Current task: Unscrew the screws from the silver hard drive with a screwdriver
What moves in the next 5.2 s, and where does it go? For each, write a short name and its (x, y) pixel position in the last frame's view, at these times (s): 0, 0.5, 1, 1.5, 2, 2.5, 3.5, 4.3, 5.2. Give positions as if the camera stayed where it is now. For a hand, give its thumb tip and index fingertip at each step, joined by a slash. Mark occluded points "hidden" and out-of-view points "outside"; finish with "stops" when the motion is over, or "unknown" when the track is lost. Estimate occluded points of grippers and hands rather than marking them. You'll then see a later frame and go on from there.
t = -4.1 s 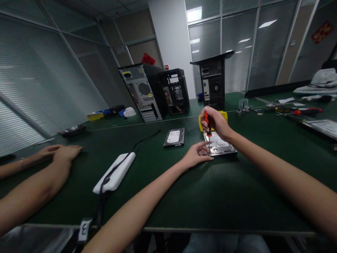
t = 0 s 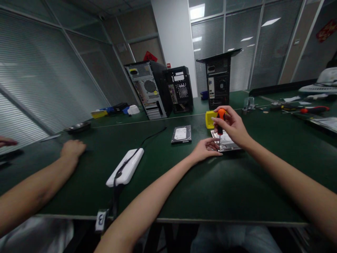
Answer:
left hand: (224, 157)/(222, 141) (224, 156)/(222, 141) (221, 155)/(220, 141) (221, 154)/(220, 139) (221, 154)/(217, 143) (221, 152)/(213, 144) (224, 154)/(216, 146) (224, 153)/(217, 150) (225, 153)/(217, 150)
right hand: (215, 120)/(216, 112) (216, 119)/(213, 112) (214, 122)/(214, 114) (222, 119)/(219, 113) (216, 121)/(217, 114) (219, 118)/(215, 112) (225, 111)/(216, 109) (218, 116)/(216, 105) (219, 115)/(220, 111)

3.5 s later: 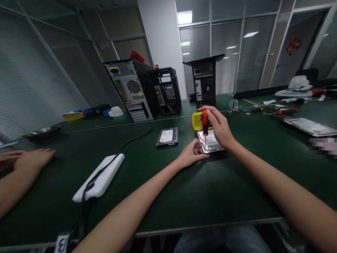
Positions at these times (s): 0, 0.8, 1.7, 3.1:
right hand: (208, 113)/(199, 111) (201, 119)/(200, 107) stops

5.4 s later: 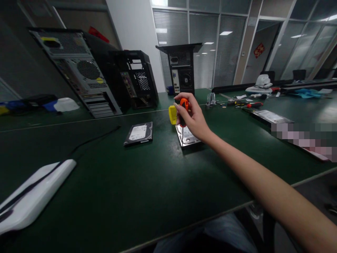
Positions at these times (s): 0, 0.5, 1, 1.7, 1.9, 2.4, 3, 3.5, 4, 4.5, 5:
right hand: (178, 107)/(177, 101) (177, 108)/(176, 101) (180, 105)/(179, 100) (180, 107)/(180, 102) (180, 107)/(180, 101) (177, 110)/(176, 104) (169, 111)/(172, 108) (176, 114)/(170, 112) (169, 116)/(168, 113) (174, 114)/(167, 113) (173, 114)/(167, 113)

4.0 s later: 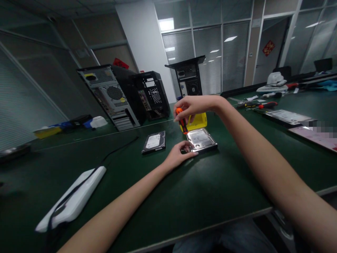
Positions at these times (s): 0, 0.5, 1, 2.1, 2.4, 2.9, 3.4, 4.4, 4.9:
right hand: (177, 124)/(177, 122) (181, 122)/(176, 121) (180, 122)/(176, 122) (180, 122)/(172, 123) (178, 124)/(177, 124) (177, 123)/(182, 123) (171, 117)/(180, 118) (166, 114)/(184, 118) (165, 109)/(183, 119)

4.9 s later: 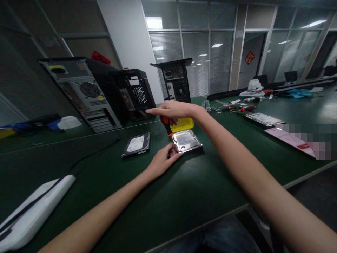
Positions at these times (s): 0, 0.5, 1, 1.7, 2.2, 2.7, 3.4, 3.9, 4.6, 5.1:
left hand: (182, 153)/(178, 153) (183, 159)/(178, 155) stops
right hand: (147, 111)/(166, 122) (154, 114)/(159, 126) (152, 118)/(154, 125) (153, 118)/(156, 125) (149, 120)/(152, 125) (158, 123)/(153, 124) (154, 121)/(162, 125) (155, 119)/(163, 125) (156, 117)/(164, 126) (158, 119)/(163, 126)

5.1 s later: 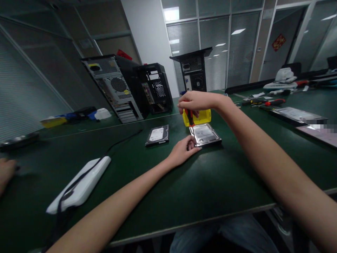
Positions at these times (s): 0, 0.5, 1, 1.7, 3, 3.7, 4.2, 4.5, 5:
right hand: (180, 108)/(183, 115) (180, 110)/(183, 115) (174, 109)/(186, 115) (177, 109)/(185, 116) (180, 110)/(175, 108) (180, 109)/(176, 112) (177, 112)/(181, 114) (177, 110)/(185, 114) (182, 111)/(182, 112)

